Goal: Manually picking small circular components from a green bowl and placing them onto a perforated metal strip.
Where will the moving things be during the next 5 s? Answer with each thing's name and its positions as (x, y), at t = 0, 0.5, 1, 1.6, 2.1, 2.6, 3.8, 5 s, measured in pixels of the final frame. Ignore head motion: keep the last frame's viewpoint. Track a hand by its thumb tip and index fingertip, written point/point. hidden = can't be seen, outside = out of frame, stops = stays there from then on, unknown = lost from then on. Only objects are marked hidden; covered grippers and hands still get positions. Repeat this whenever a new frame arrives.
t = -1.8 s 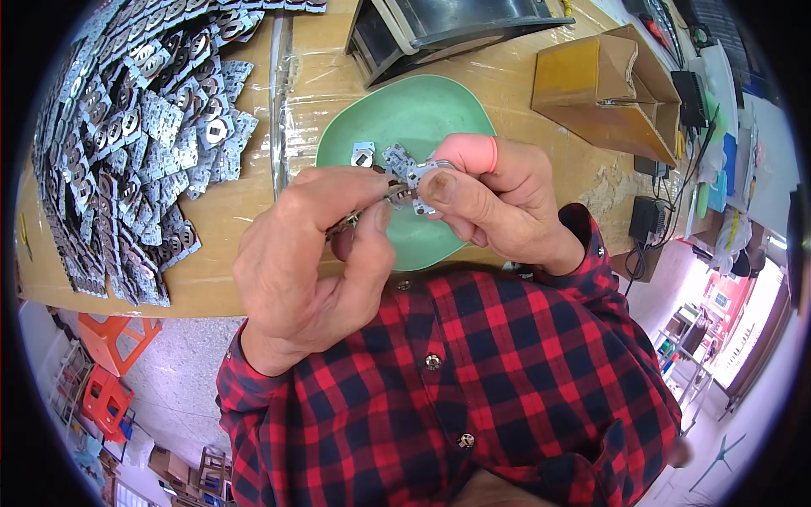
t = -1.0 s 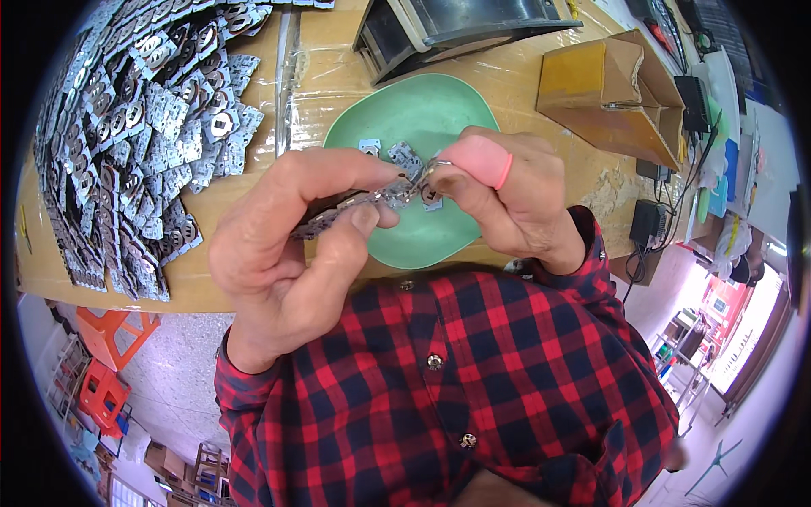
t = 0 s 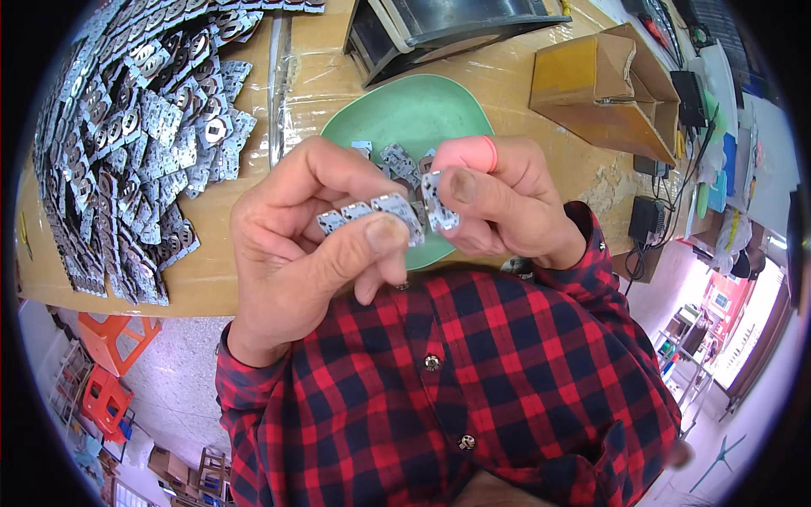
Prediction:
strip of small circuit boards: (367, 215) (391, 194) (390, 203) (389, 214) (378, 219) (397, 195) (382, 196) (397, 191)
silver coin cell battery: hidden hidden hidden (431, 201) (434, 186) (436, 170) (439, 186) (437, 168)
small circuit board: (437, 203) (426, 182) (429, 188) hidden hidden hidden hidden hidden
small circuit board: hidden hidden hidden hidden (433, 220) (425, 191) hidden hidden
left hand: (390, 229)/(389, 193) (377, 204)/(381, 177) (385, 217)/(400, 195) (366, 217)/(394, 185) (384, 225)/(383, 200) (376, 212)/(374, 186) (376, 213)/(385, 187) (383, 204)/(379, 178)
right hand: (454, 178)/(444, 221) (438, 171)/(434, 202) (443, 164)/(438, 192) (424, 231)/(430, 208) (445, 203)/(438, 236) (439, 181)/(433, 205) (427, 215)/(438, 192) (437, 178)/(430, 210)

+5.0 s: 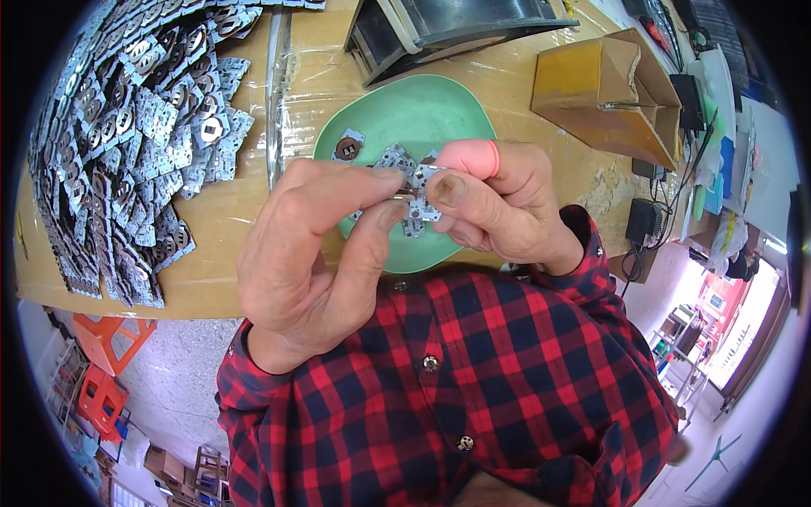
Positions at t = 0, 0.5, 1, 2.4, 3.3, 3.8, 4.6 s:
strip of small circuit boards: (400, 194) (388, 182) (386, 191) (423, 208) hidden hidden hidden
strip of small circuit boards: hidden hidden hidden hidden hidden (194, 133) (369, 220)
silver coin cell battery: (441, 171) (439, 168) (431, 184) hidden (468, 165) (464, 165) (444, 170)
left hand: (385, 207)/(383, 181) (376, 195)/(357, 164) (366, 201)/(359, 174) (400, 214)/(407, 185) (175, 160)/(185, 102) (164, 128)/(175, 90) (373, 227)/(371, 168)
right hand: (440, 181)/(433, 213) (439, 179)/(433, 206) (419, 214)/(434, 190) (439, 183)/(443, 222) (473, 166)/(474, 181) (450, 179)/(456, 174) (457, 172)/(440, 204)

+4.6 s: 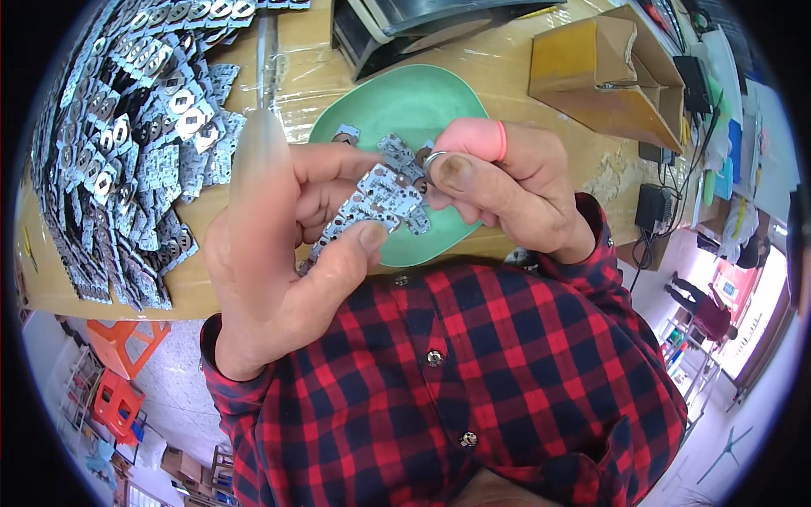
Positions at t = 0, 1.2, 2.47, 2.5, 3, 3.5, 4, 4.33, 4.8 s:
strip of small circuit boards: (362, 215) (325, 202) (355, 233) (360, 236) (386, 200) (374, 187) (368, 199) (356, 219) (362, 235)
silver coin cell battery: (436, 161) (440, 182) (430, 203) (437, 205) (434, 164) (436, 163) (428, 170) (432, 182) hidden
small circuit board: hidden hidden hidden hidden (418, 185) (418, 183) (418, 157) hidden hidden
left hand: (366, 222)/(362, 163) (283, 210)/(268, 193) (381, 251)/(388, 233) (383, 254)/(393, 237) (357, 214)/(373, 177) (357, 198)/(362, 167) (346, 207)/(359, 170) (358, 212)/(369, 184) (377, 253)/(383, 228)
right hand: (449, 162)/(435, 196) (444, 196)/(433, 201) (432, 226)/(438, 229) (435, 227)/(442, 236) (431, 178)/(424, 194) (431, 173)/(427, 197) (434, 176)/(442, 173) (431, 196)/(440, 189) (415, 254)/(426, 234)

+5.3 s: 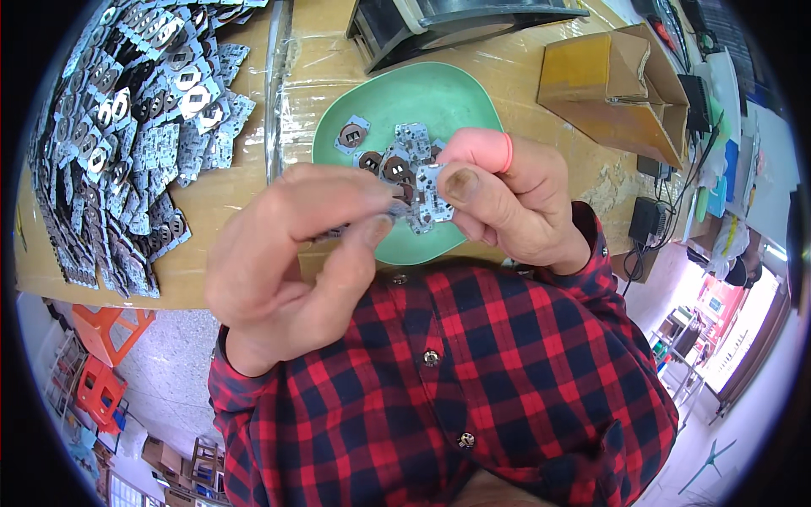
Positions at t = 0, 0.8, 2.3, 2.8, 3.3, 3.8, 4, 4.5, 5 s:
strip of small circuit boards: (355, 223) hidden (362, 219) (397, 194) (379, 196) (362, 198) (390, 214) (389, 214) (364, 205)
silver coin cell battery: hidden (441, 162) hidden (438, 162) (441, 174) (444, 186) (432, 200) (434, 204) (438, 187)
small circuit board: hidden hidden (433, 207) (425, 186) (426, 194) hidden hidden hidden hidden
left hand: (371, 212)/(369, 185) (362, 198)/(367, 179) (392, 229)/(392, 206) (374, 200)/(382, 178) (375, 223)/(388, 197) (361, 209)/(371, 168) (382, 221)/(395, 185) (394, 233)/(413, 199) (379, 205)/(370, 179)
right hand: (451, 173)/(435, 198) (441, 175)/(436, 190) (445, 185)/(434, 218) (436, 174)/(433, 200) (439, 169)/(434, 193) (429, 215)/(440, 184) (418, 233)/(432, 195) (421, 244)/(433, 200) (455, 173)/(449, 214)

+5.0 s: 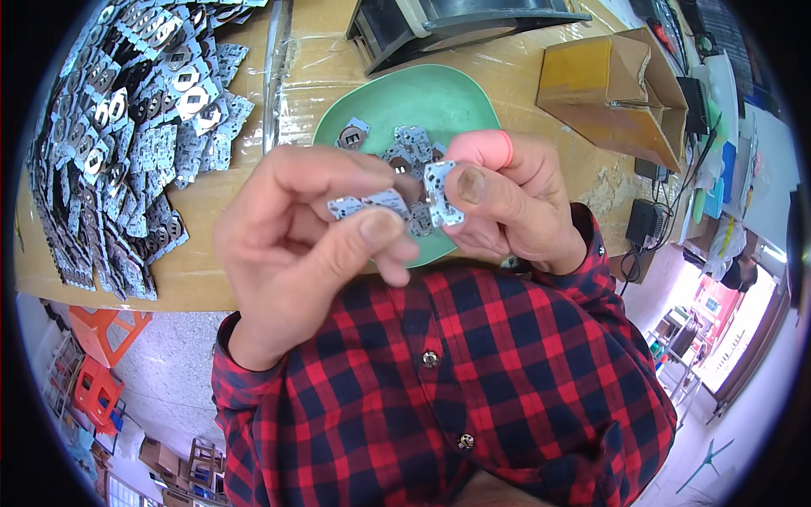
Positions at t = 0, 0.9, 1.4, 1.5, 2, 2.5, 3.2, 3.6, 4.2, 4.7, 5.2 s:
strip of small circuit boards: (367, 205) (358, 196) (351, 180) (357, 169) (381, 128) (388, 131) (408, 142) (401, 142) (391, 141) (383, 140) hidden
silver coin cell battery: (441, 188) (449, 156) (456, 114) (457, 114) (462, 103) (459, 111) (452, 125) (449, 127) (448, 128) (454, 137) (450, 135)
small circuit board: (440, 194) (430, 179) (440, 122) (440, 119) (450, 116) (430, 137) (434, 143) (430, 147) (429, 146) (435, 156) (433, 154)
left hand: (383, 206)/(374, 179) (369, 198)/(363, 169) (365, 182)/(364, 151) (367, 172)/(363, 142) (385, 135)/(395, 106) (377, 146)/(384, 115) (384, 158)/(394, 127) (385, 160)/(400, 130) (384, 161)/(404, 134) (367, 156)/(372, 122) (384, 167)/(403, 138)
right hand: (459, 174)/(452, 216) (447, 168)/(442, 196) (446, 125)/(453, 151) (445, 128)/(452, 153) (459, 117)/(464, 140) (443, 132)/(443, 170) (448, 132)/(441, 162) (443, 137)/(441, 170) (441, 141)/(438, 166) (448, 151)/(448, 176) (447, 148)/(443, 172)

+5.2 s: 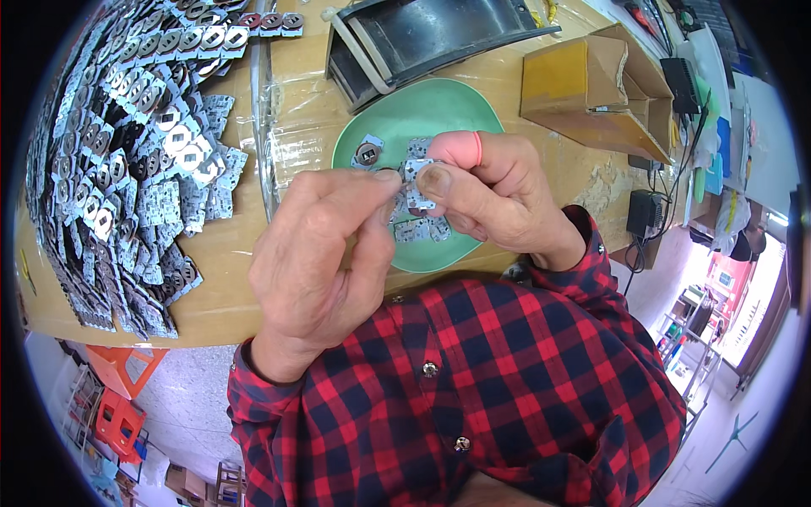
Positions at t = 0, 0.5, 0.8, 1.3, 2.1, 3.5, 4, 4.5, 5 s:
right hand: (430, 178)/(430, 200) (427, 172)/(427, 191) (425, 169)/(430, 191) (429, 172)/(433, 196) (428, 181)/(445, 193) (436, 165)/(445, 193) (442, 149)/(438, 198) (439, 148)/(430, 192) (425, 171)/(417, 192)

